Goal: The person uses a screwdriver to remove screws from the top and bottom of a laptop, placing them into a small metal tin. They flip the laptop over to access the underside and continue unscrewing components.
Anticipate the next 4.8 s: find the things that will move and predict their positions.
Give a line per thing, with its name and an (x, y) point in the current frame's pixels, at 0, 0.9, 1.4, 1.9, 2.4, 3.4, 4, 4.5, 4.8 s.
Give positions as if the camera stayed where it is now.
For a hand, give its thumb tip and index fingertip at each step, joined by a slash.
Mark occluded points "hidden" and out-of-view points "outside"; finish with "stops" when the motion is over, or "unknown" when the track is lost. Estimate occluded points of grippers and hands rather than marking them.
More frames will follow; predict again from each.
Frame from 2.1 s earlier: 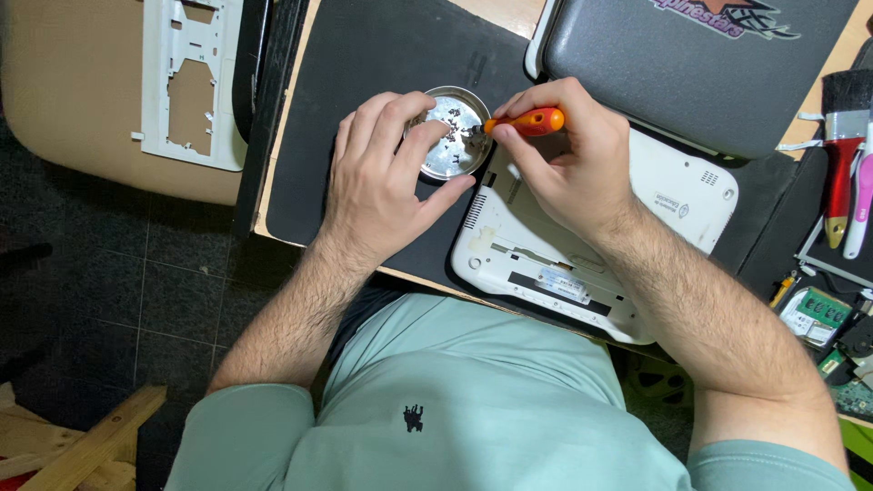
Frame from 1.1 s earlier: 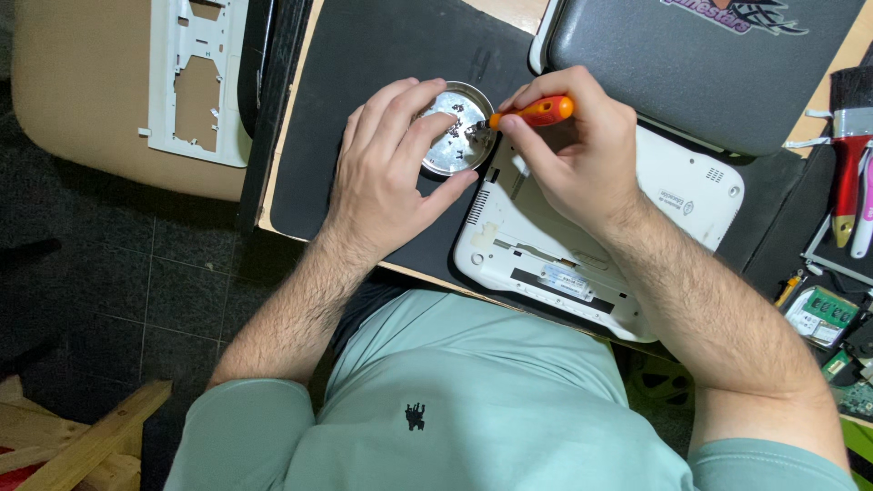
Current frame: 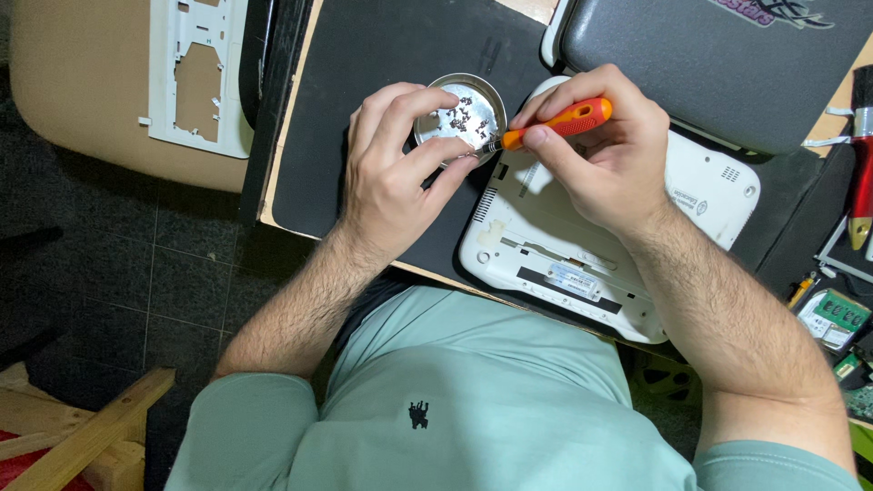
orange and red screwdriver: (552, 125) (545, 135) (641, 159) (677, 329) (670, 334) (670, 337) (671, 339) (671, 342) (644, 334)
tiny metal screw: (476, 151) (475, 153) (543, 174) (617, 313) (616, 314) (619, 314) (619, 314) (623, 312) (627, 314)
left hand: (477, 145)/(462, 149) (472, 144)/(457, 150) (492, 169)/(467, 151) (606, 308)/(600, 309) (601, 311)/(579, 317) (600, 314)/(579, 316) (600, 314)/(581, 316) (600, 314)/(578, 316) (605, 303)/(585, 317)
right hand: (528, 125)/(550, 114) (509, 144)/(542, 124) (608, 163)/(657, 133) (648, 321)/(694, 314) (642, 326)/(677, 318) (641, 326)/(677, 321) (641, 330)/(678, 322) (630, 326)/(672, 327) (627, 348)/(650, 349)

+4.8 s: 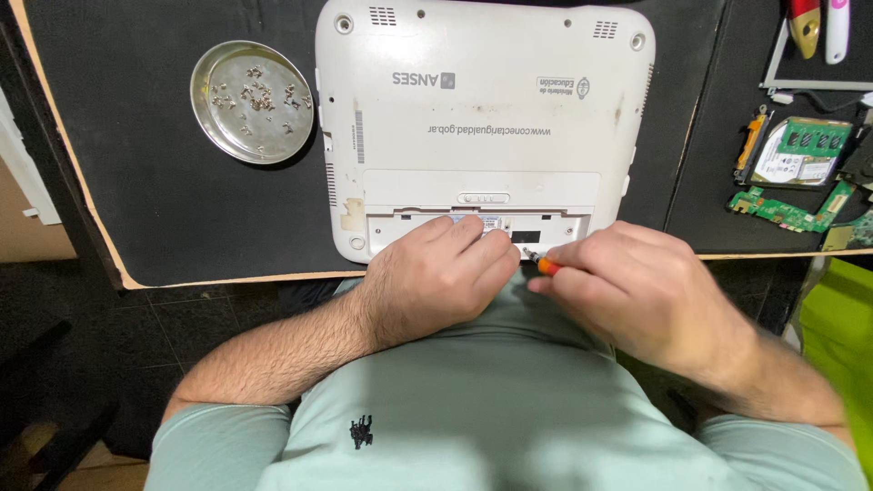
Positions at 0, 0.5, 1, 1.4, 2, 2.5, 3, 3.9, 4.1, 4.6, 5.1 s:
orange and red screwdriver: (550, 267) (548, 263) (545, 267) (537, 263) (533, 262) (544, 264) (537, 261) (534, 256) (531, 254) (527, 254) (272, 89)
left hand: (501, 247)/(490, 267) (495, 247)/(487, 268) (500, 249)/(488, 266) (491, 242)/(480, 271) (497, 249)/(482, 270) (485, 243)/(474, 275) (486, 243)/(476, 274) (484, 240)/(473, 273) (482, 241)/(474, 274) (372, 208)/(326, 223) (286, 157)/(186, 92)
right hand: (535, 290)/(561, 282) (586, 272)/(596, 293) (584, 287)/(586, 291) (589, 271)/(592, 308) (567, 271)/(577, 295) (571, 281)/(589, 299) (617, 285)/(589, 307) (595, 268)/(589, 301) (596, 270)/(585, 297) (497, 274)/(502, 251) (251, 108)/(254, 88)

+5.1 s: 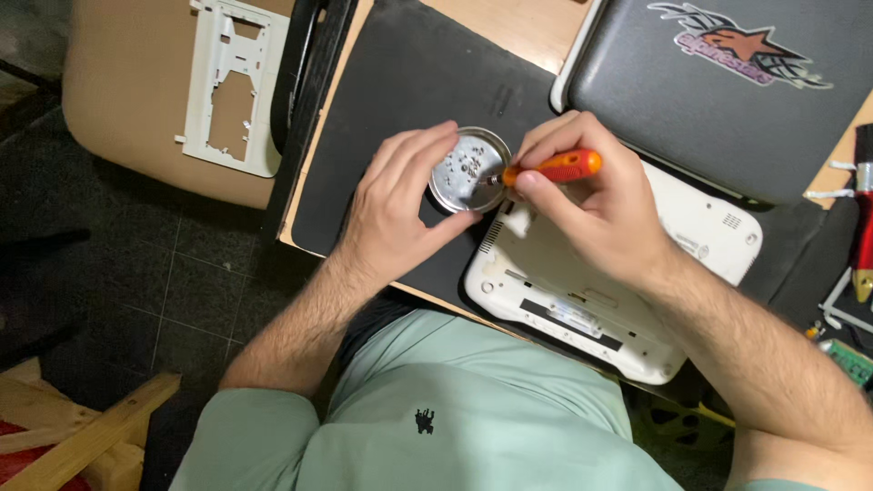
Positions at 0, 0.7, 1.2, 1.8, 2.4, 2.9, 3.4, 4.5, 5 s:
orange and red screwdriver: (546, 169) (526, 159) (503, 158) (508, 154) (525, 149) (524, 151) (520, 158) (521, 158) (577, 165)
tiny metal screw: hidden hidden hidden hidden hidden (450, 174) (445, 178) (444, 177) (498, 191)
left hand: (476, 203)/(455, 137) (484, 219)/(437, 153) (484, 214)/(439, 152) (478, 199)/(443, 147) (461, 174)/(447, 156) (445, 164)/(445, 166) (447, 167)/(440, 174) (450, 169)/(442, 171) (458, 181)/(444, 166)
right hand: (523, 173)/(532, 163) (518, 163)/(535, 147) (504, 163)/(505, 154) (505, 159)/(510, 143) (521, 145)/(531, 134) (520, 146)/(531, 137) (513, 157)/(526, 144) (514, 157)/(528, 146) (572, 166)/(609, 128)

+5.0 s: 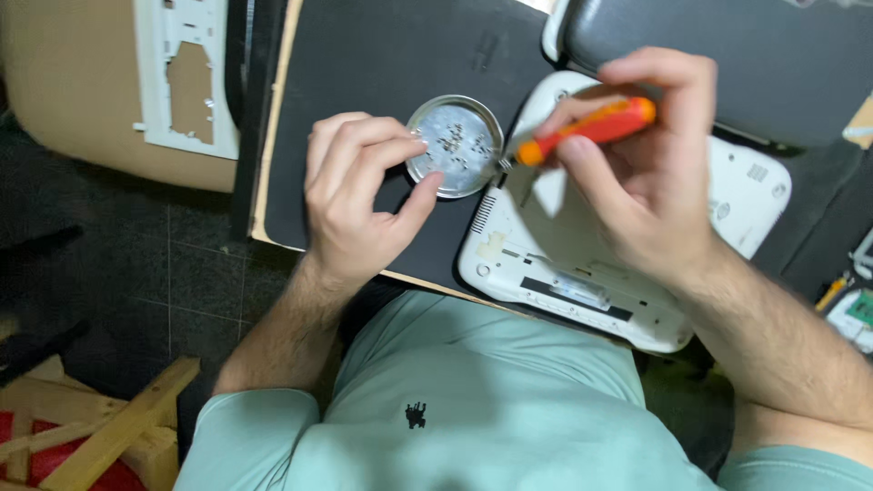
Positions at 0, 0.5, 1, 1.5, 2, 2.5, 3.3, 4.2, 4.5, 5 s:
orange and red screwdriver: (576, 134) (618, 321) (598, 314) (593, 320) (560, 315) (557, 311) (552, 311) (544, 305) stops
tiny metal screw: (484, 172) (540, 297) (536, 294) (535, 292) (534, 296) (534, 296) (533, 297) hidden hidden hidden
left hand: (438, 161)/(420, 146) (537, 308)/(507, 291) (531, 292)/(509, 290) (532, 291)/(509, 289) (517, 282)/(505, 294) stops
right hand: (570, 134)/(613, 86) (614, 334)/(639, 302) (577, 319)/(605, 291) (562, 321)/(592, 304) (582, 346)/(565, 324) (548, 331)/(599, 350) (561, 325)/(590, 348) (599, 345)/(569, 328) (550, 337)/(575, 314) (601, 341)/(574, 330)

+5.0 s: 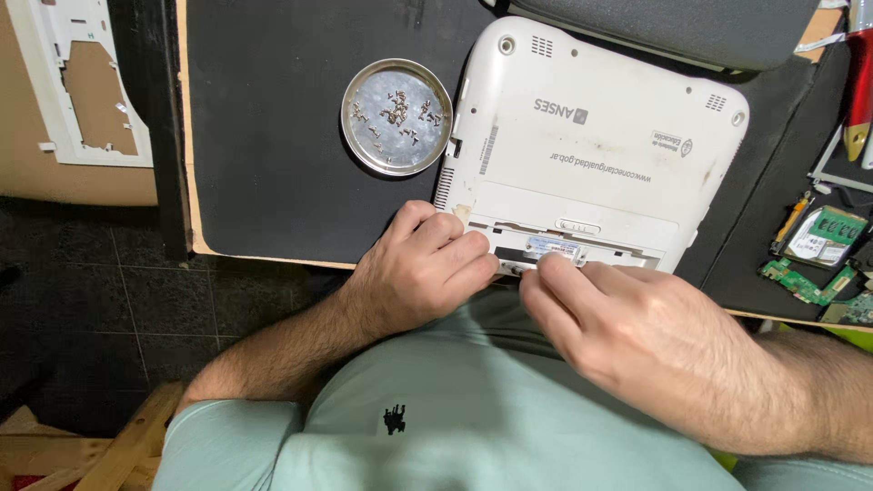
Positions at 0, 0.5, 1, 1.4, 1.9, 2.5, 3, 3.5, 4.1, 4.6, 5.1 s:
orange and red screwdriver: (520, 271) (523, 275) (519, 272) (535, 276) (521, 162) (467, 106) (467, 107) (474, 101) (482, 98) (477, 104) (593, 168)
tiny metal screw: hidden hidden hidden hidden hidden hidden hidden hidden hidden (397, 146) (491, 198)
left hand: (486, 246)/(472, 267) (491, 246)/(469, 267) (479, 236)/(467, 267) (516, 290)/(480, 267) (429, 168)/(361, 127) (418, 153)/(379, 129) (419, 153)/(376, 119) (392, 139)/(386, 134) (393, 141)/(387, 133) (388, 136)/(384, 141) (408, 162)/(395, 142)
right hand: (581, 299)/(552, 293) (570, 297)/(557, 296) (562, 297)/(555, 299) (554, 294)/(556, 279) (488, 176)/(490, 155) (439, 115)/(449, 96) (440, 116)/(450, 98) (454, 112)/(463, 90) (462, 106)/(472, 87) (454, 114)/(466, 94) (564, 178)/(583, 153)

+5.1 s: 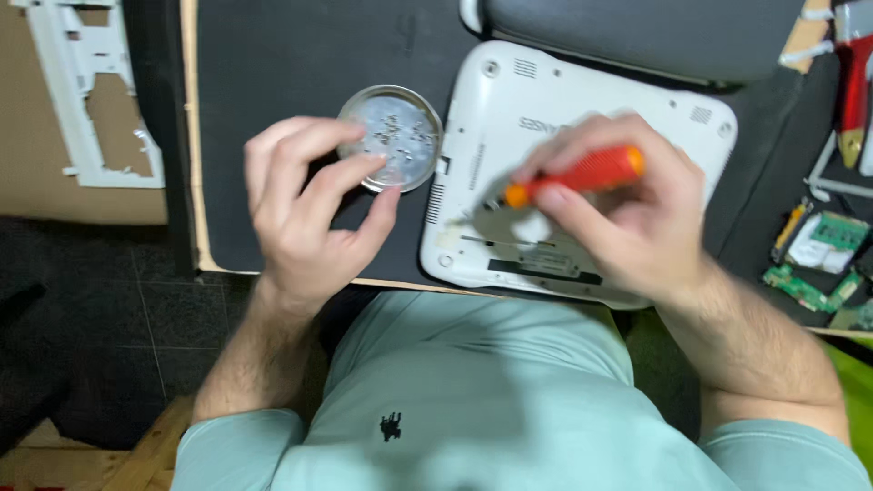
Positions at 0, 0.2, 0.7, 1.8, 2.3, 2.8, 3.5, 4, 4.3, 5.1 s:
orange and red screwdriver: (567, 180) (647, 275) (620, 297) (580, 294) (586, 294) (577, 297) (574, 293) (565, 291) stops
tiny metal screw: (472, 211) (555, 269) (551, 280) (553, 280) (551, 280) (552, 283) (551, 284) hidden hidden hidden
left hand: (391, 180)/(379, 162) (501, 291)/(470, 268) (538, 273)/(515, 283) (527, 270)/(508, 289) (524, 266)/(510, 287) (523, 266)/(507, 289) (522, 265)/(504, 292) (519, 261)/(504, 292) (534, 271)/(503, 292) (525, 264)/(505, 292)
right hand: (540, 191)/(557, 166) (632, 281)/(643, 262) (592, 292)/(607, 291) (593, 320)/(592, 306) (585, 312)/(600, 303) (593, 313)/(609, 321) (574, 302)/(632, 326) (603, 302)/(615, 335) (593, 311)/(596, 328) (610, 317)/(597, 315)

